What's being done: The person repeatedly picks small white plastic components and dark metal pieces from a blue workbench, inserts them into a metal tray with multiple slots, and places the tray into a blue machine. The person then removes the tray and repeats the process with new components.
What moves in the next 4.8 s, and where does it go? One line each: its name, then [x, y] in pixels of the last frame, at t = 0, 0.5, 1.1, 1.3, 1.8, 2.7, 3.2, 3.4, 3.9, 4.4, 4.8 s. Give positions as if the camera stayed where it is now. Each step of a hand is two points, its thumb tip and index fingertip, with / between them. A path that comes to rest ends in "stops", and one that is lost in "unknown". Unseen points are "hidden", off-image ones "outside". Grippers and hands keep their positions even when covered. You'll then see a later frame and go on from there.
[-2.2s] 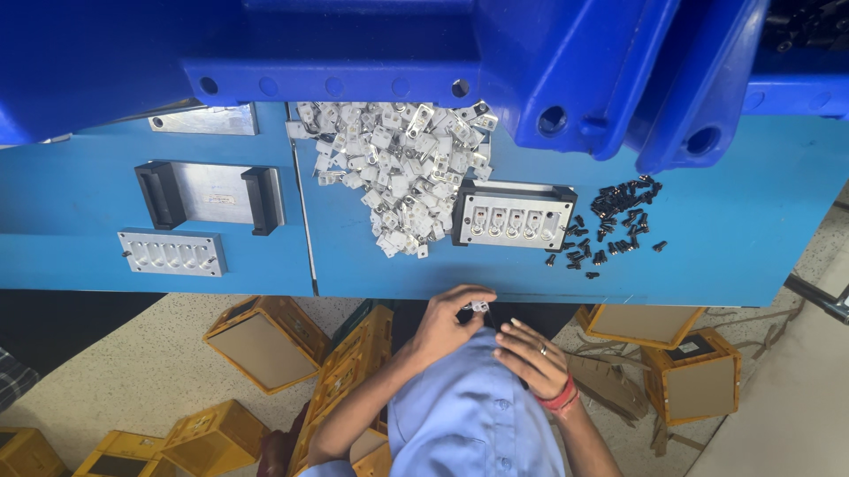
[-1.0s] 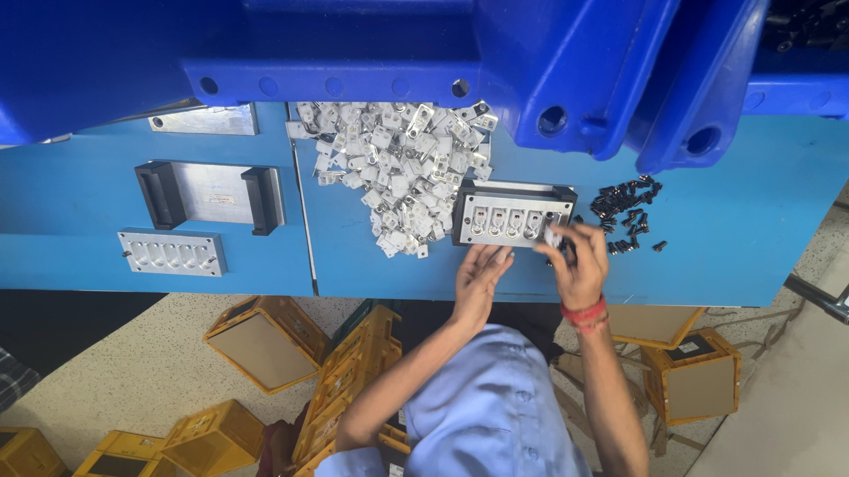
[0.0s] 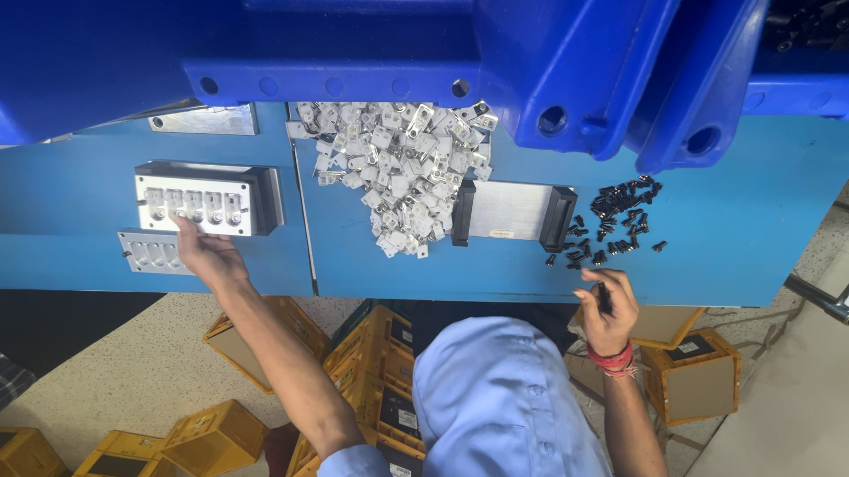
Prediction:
five-slot metal tray: [167, 253] [171, 252] [185, 257] [185, 261] [440, 305] [517, 223] stops
small black screwdriver: [604, 298] [599, 302] [593, 302] [588, 297] [578, 304] [547, 320] [527, 330] [529, 318] [552, 308] [573, 298] [589, 290]
small silvery-white clip: hidden hidden hidden hidden hidden hidden [473, 288] [499, 306] [493, 300] [483, 223] [481, 220]
left hand: [187, 223]/[189, 206] [207, 257]/[180, 226] [202, 261]/[174, 242] [186, 300]/[184, 246] [456, 341]/[467, 276] [421, 266]/[406, 251] [477, 294]/[471, 292] [501, 316]/[507, 295] [494, 305]/[506, 285] [487, 236]/[482, 208] [452, 257]/[449, 236]
right hand: [578, 287]/[587, 271] [575, 292]/[583, 276] [576, 293]/[579, 279] [568, 290]/[571, 274] [561, 296]/[563, 281] [542, 266]/[551, 256] [498, 329]/[502, 313] [501, 311]/[514, 303] [513, 357]/[513, 346] [537, 336]/[542, 330] [575, 277]/[577, 267]

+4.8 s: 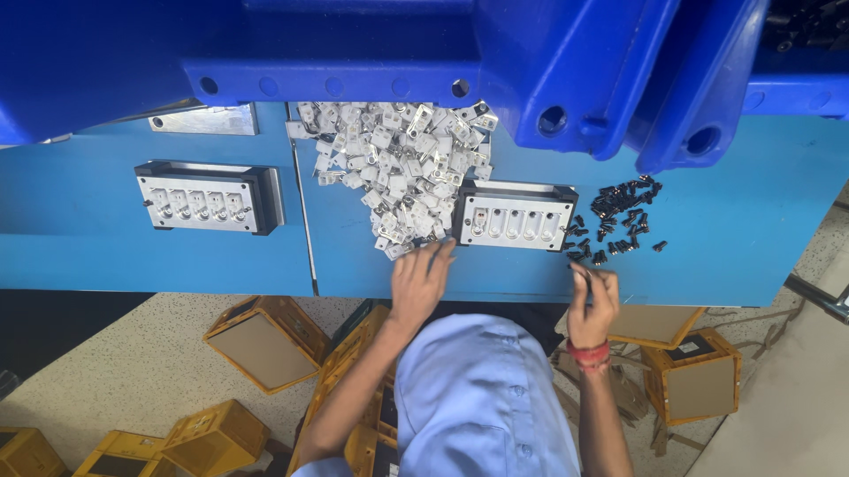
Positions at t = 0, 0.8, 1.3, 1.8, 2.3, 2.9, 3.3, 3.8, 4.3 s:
small black screwdriver: [588, 290] [536, 322] [534, 317] hidden hidden [577, 259] [558, 289] [531, 331] [537, 331]
small silvery-white clip: hidden [481, 293] [499, 309] [496, 302] [498, 223] stops
small silvery-white clip: hidden hidden hidden hidden hidden hidden [448, 261] [477, 327] [505, 327]
left hand: [451, 257]/[447, 236] [484, 296]/[491, 274] [500, 317]/[509, 297] [494, 313]/[507, 290] [502, 238]/[500, 216] [406, 261]/[385, 245] [445, 268]/[437, 259] [484, 334]/[479, 313] [497, 329]/[512, 311]
right hand: [574, 277]/[576, 267] [510, 323]/[518, 307] [509, 313]/[516, 301] [511, 347]/[512, 335] [540, 333]/[544, 329] [558, 253]/[574, 241] [532, 298]/[527, 287] [513, 324]/[511, 314] [511, 331]/[519, 323]

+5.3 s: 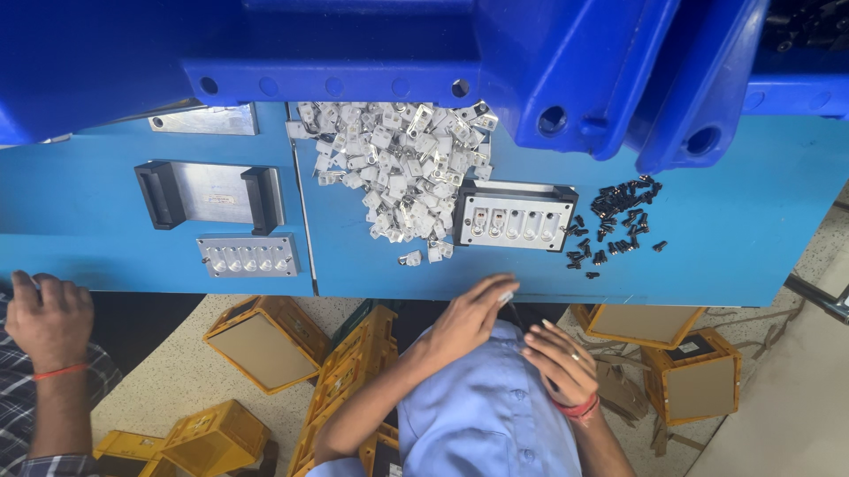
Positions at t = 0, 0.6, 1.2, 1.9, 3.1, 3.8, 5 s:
small black screwdriver: hidden hidden hidden [527, 320] [543, 363] [534, 367] [586, 256]
small silvery-white clip: [505, 297] [515, 222] stops
small silvery-white clip: [410, 258] [410, 258] [429, 275] [494, 307] [486, 301] [489, 305] [533, 223]
left hand: [503, 304]/[515, 282] [490, 262]/[484, 242] [433, 278]/[425, 272] [498, 316]/[503, 291] [487, 309]/[500, 289] [489, 311]/[502, 293] [428, 269]/[427, 247]
right hand: [524, 353]/[525, 347] [586, 293]/[586, 283] [555, 264]/[560, 258] [501, 314]/[507, 306] [513, 346]/[522, 342] [504, 350]/[510, 340] [566, 237]/[576, 223]

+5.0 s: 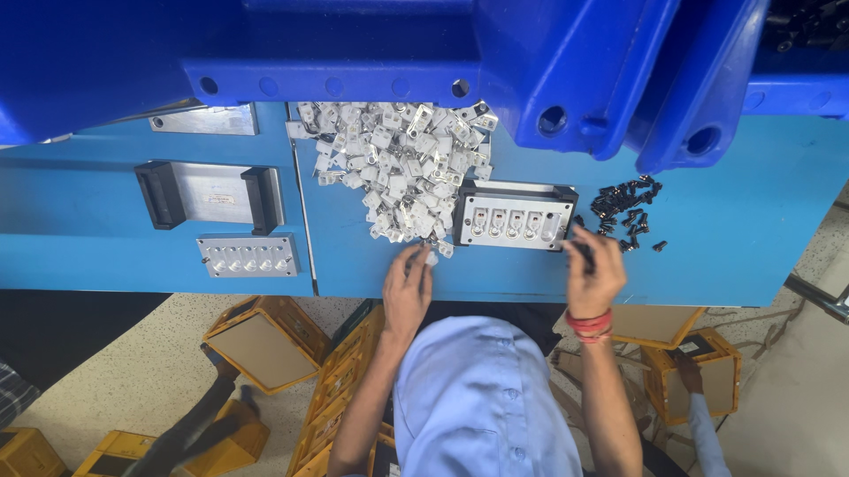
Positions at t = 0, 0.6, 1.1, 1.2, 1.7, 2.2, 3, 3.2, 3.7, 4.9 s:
small black screwdriver: [585, 256] [585, 280] [530, 321] [532, 321] [557, 321] [567, 366] [548, 361] [533, 327] [571, 236] [579, 243]
small silvery-white clip: [431, 257] [463, 294] [504, 308] [501, 308] [495, 300] [497, 312] [494, 314] [513, 316] [553, 225] [551, 229]
left hand: [428, 269]/[427, 247] [477, 303]/[468, 286] [509, 308]/[518, 297] [510, 309]/[518, 299] [508, 306]/[513, 291] [509, 320]/[514, 300] [500, 318]/[506, 296] [513, 345]/[516, 299] [459, 289]/[454, 268] [515, 246]/[512, 230]
right hand: [566, 238]/[576, 223] [570, 266]/[572, 258] [513, 314]/[520, 304] [510, 316]/[517, 305] [542, 314]/[542, 307] [542, 347]/[541, 349] [526, 341]/[522, 339] [513, 332]/[522, 308] [548, 237]/[566, 214] [546, 261]/[577, 219]

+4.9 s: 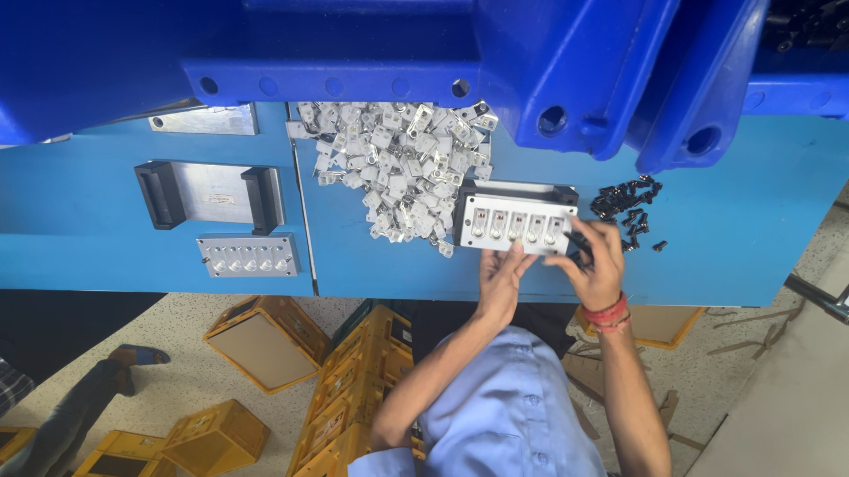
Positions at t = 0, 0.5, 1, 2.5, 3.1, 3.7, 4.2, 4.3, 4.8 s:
five-slot metal tray: [519, 225] [204, 236] [198, 206] stops
small black screwdriver: [580, 244] [630, 304] [611, 298] [569, 301] [504, 316] hidden hidden hidden hidden
small silvery-white clip: [552, 229] [244, 236] [234, 206] hidden hidden hidden hidden hidden hidden
small silvery-white clip: hidden hidden hidden [444, 247] [478, 305] stops
left hand: [516, 247]/[513, 231] [218, 252]/[206, 233] [282, 253]/[227, 233] [471, 262]/[468, 247] [480, 301]/[475, 293] [486, 306]/[486, 286] [486, 311]/[492, 292] [485, 311]/[491, 291] [487, 307]/[489, 283]
right hand: [547, 262]/[578, 220] [615, 297]/[621, 278] [595, 285]/[598, 272] [547, 293]/[551, 283] [486, 310]/[487, 302] [510, 325]/[504, 313] [504, 348]/[495, 332] [503, 343]/[493, 326] [515, 324]/[510, 314]

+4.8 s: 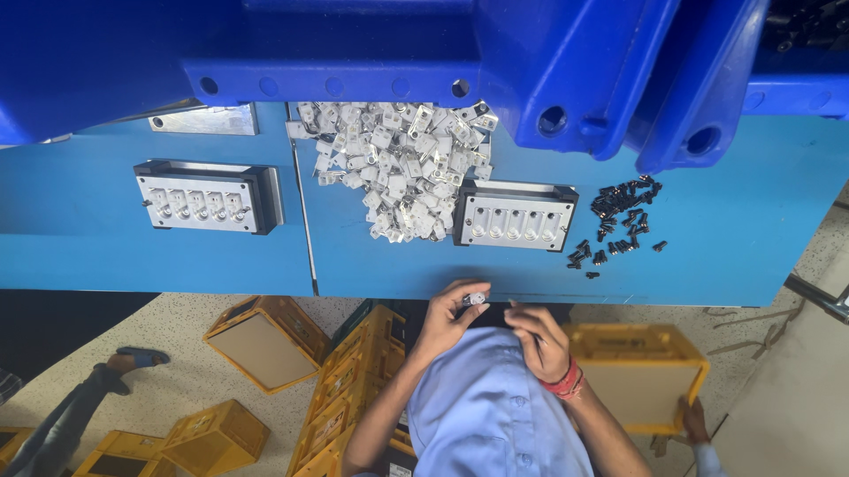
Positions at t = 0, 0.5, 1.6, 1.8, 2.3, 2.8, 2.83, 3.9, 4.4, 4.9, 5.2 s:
small black screwdriver: hidden [567, 285] [588, 285] [564, 320] hidden hidden hidden [598, 289] [563, 312] [521, 338] [538, 328]
small silvery-white clip: [475, 299] [548, 266] [552, 227] stops
small silvery-white clip: hidden hidden [492, 294] [499, 298] [498, 305] [497, 299] [496, 298] [533, 226] stops
small silvery-white clip: hidden hidden hidden hidden hidden hidden hidden hidden [395, 244] [482, 306] [498, 316]
left hand: [486, 307]/[488, 283] [445, 258]/[440, 240] [500, 304]/[498, 286] [497, 303]/[505, 286] [501, 312]/[509, 292] [500, 306]/[510, 287] [500, 306]/[510, 287] [403, 249]/[371, 233] [404, 253]/[386, 247] [488, 314]/[476, 309] [505, 321]/[510, 304]
right hand: [514, 324]/[508, 314] [541, 277]/[552, 256] [567, 276]/[581, 267] [539, 308]/[551, 299] [522, 309]/[522, 299] [518, 340]/[516, 332] [517, 339]/[516, 330] [580, 281]/[596, 272] [505, 315]/[502, 305] [496, 333]/[504, 327] [515, 321]/[517, 312]

